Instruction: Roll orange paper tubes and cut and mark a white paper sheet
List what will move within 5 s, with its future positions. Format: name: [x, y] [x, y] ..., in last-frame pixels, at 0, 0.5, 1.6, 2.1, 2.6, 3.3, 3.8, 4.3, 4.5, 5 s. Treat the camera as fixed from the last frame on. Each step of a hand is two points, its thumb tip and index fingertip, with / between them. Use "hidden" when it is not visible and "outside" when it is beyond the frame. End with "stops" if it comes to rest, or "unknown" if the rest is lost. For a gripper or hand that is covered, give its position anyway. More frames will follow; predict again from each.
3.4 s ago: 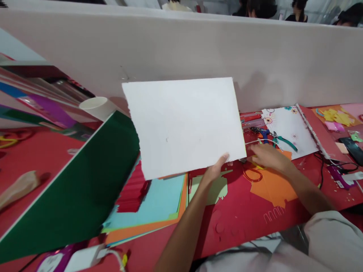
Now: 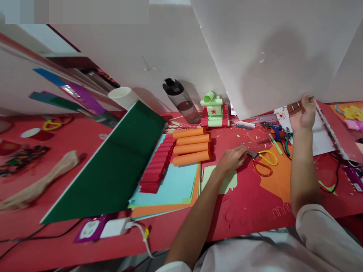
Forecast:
white foam sheet: [275, 49] [240, 60] [303, 61] [307, 63] [302, 67] [289, 77] [274, 83] [274, 137] [269, 144] [272, 138]
red and yellow scissors: [260, 159] [260, 159] [260, 159] [260, 159] [261, 158] [272, 165] [258, 160] hidden hidden hidden
left hand: [248, 154]/[249, 154] [237, 144]/[239, 140] [233, 139]/[235, 139] [245, 151]/[247, 148] [258, 164]/[263, 156] [268, 169]/[273, 166] [229, 167]/[230, 163] [204, 170]/[202, 169] stops
right hand: [303, 91]/[297, 90] [289, 105]/[289, 98] [321, 97]/[325, 94] [322, 101]/[336, 94] [317, 100]/[327, 91] [317, 101]/[326, 89] [304, 110]/[312, 99] [298, 144]/[303, 139] [290, 151]/[296, 145] [293, 148]/[299, 145]

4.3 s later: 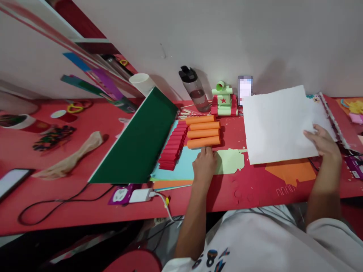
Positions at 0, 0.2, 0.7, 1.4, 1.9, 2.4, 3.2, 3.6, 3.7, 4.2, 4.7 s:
white foam sheet: [279, 126] [275, 133] [277, 127] [268, 127] [266, 126] [256, 132] [255, 134] stops
orange paper tube: [204, 142] [204, 142] [204, 142] [203, 141] [207, 143] [243, 147] [244, 157] stops
left hand: [214, 153]/[212, 153] [212, 153]/[212, 153] [212, 151]/[212, 152] [208, 148]/[207, 144] [206, 149]/[207, 142] [238, 152]/[242, 142] [232, 148]/[235, 148] [230, 154]/[232, 152] [231, 155]/[233, 154] [239, 159]/[245, 154] [242, 162]/[249, 157]
right hand: [302, 133]/[307, 128] [294, 139]/[300, 134] [297, 137]/[303, 135] [289, 137]/[294, 131] [288, 137]/[294, 126] [278, 140]/[279, 133] [251, 161]/[247, 155] [250, 160]/[247, 153] [250, 160]/[246, 153] [249, 160]/[246, 154] [269, 142]/[267, 140]

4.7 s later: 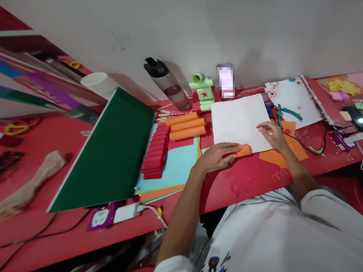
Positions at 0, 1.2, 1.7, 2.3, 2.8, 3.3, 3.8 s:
light green pen: hidden [276, 125] [284, 121] [287, 116] [285, 115] [283, 114] [263, 143]
right hand: [259, 130]/[257, 129] [273, 127]/[272, 123] [294, 114]/[292, 108] [286, 117]/[279, 117] unknown

